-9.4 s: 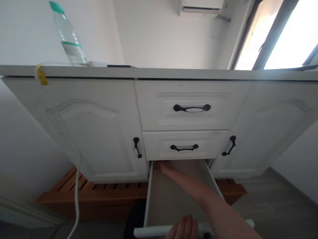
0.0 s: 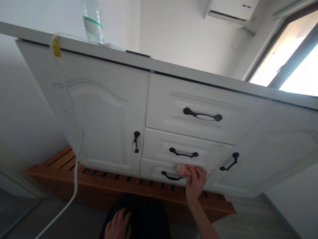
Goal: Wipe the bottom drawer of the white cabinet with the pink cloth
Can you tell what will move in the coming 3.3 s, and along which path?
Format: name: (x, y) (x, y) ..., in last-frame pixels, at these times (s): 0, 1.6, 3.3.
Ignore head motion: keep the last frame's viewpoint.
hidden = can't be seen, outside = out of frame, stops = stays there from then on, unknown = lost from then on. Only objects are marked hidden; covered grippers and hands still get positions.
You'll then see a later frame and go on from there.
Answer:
pink cloth: (185, 171) hidden (168, 173)

